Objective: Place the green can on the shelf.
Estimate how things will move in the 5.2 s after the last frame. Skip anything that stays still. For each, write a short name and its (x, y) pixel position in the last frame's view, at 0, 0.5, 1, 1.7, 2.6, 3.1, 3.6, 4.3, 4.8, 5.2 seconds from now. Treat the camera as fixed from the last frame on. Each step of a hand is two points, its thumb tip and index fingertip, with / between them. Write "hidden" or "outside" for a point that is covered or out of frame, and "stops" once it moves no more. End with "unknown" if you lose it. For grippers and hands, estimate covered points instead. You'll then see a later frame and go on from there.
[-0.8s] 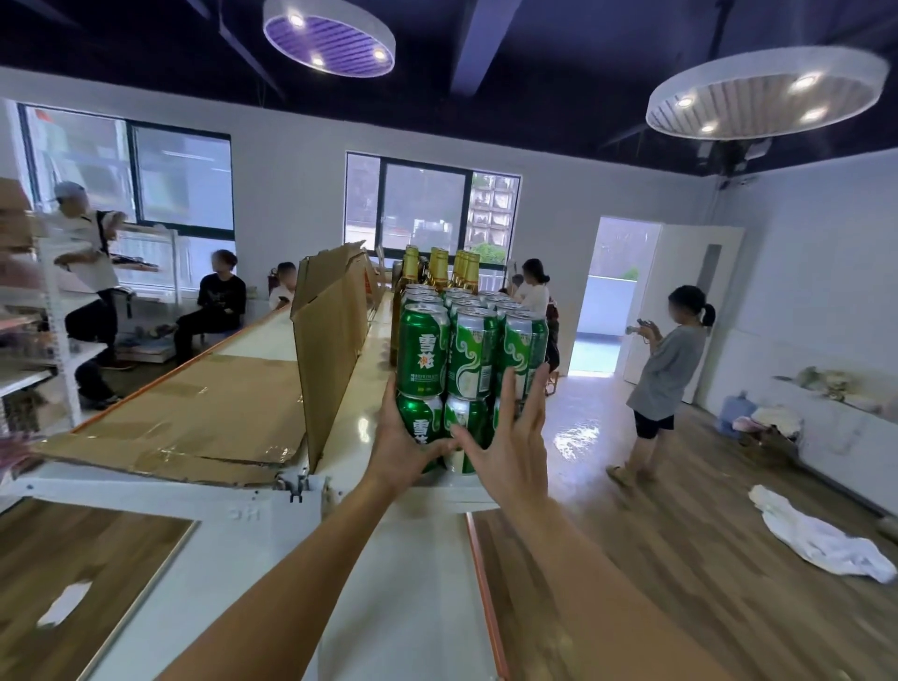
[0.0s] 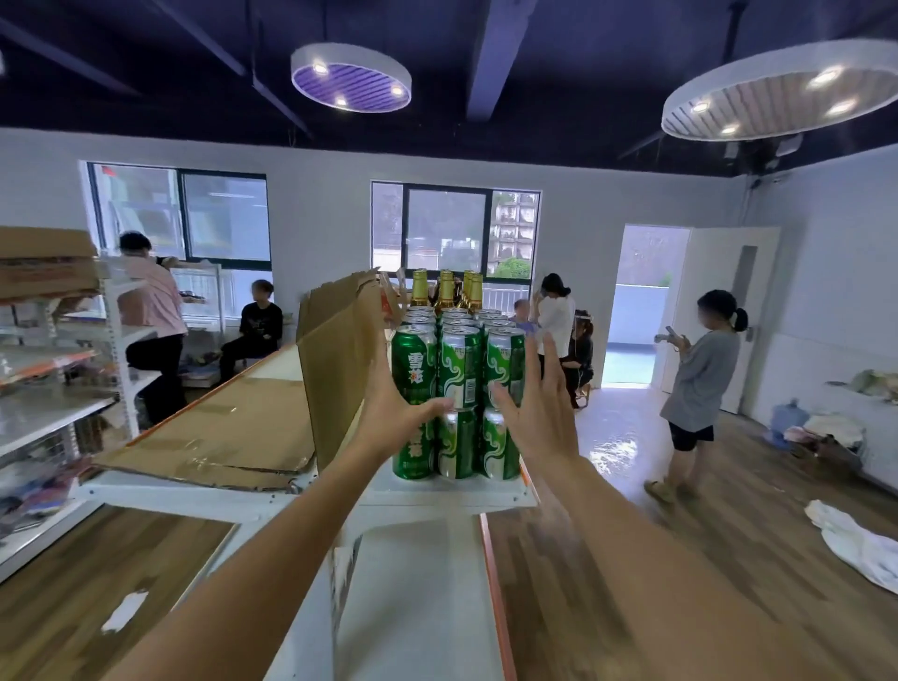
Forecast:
left hand: (457, 400)/(387, 327) (518, 377)/(443, 337) (542, 313)/(501, 318) (534, 332)/(467, 316) (486, 290)/(441, 292) unknown
right hand: (491, 381)/(532, 330) (530, 401)/(528, 356) (520, 380)/(519, 371) (499, 383)/(477, 363) (461, 341)/(425, 353) unknown

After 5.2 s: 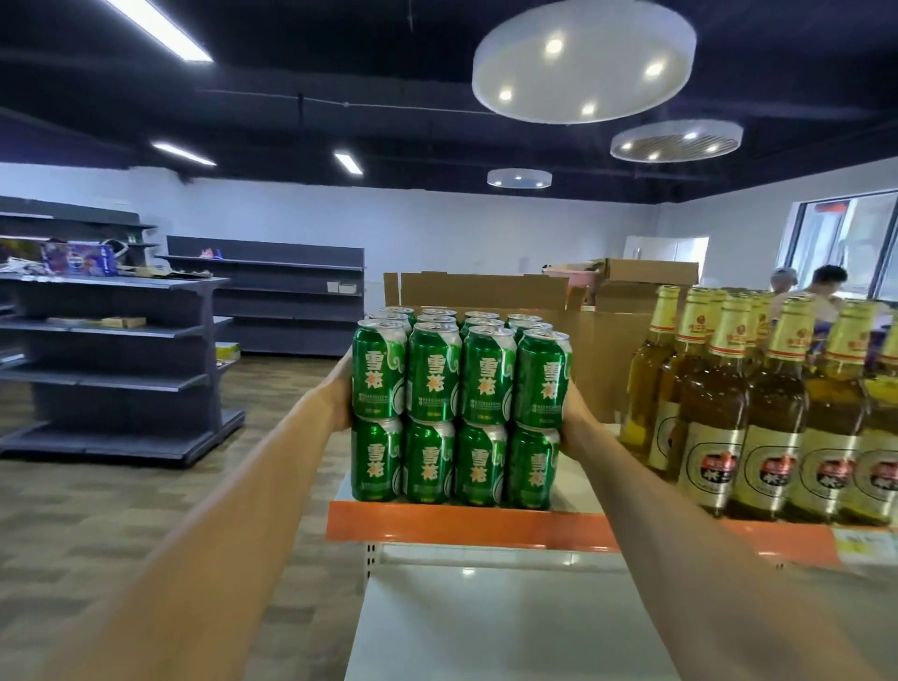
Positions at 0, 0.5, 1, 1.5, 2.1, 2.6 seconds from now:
left hand: (383, 343)/(405, 376) (387, 348)/(406, 378) (360, 323)/(398, 362) (444, 357)/(418, 313) (381, 382)/(361, 348) (385, 412)/(374, 386)
right hand: (531, 362)/(514, 373) (532, 362)/(516, 376) (570, 333)/(531, 357) (490, 367)/(501, 328) (539, 351)/(526, 322) (540, 357)/(525, 329)

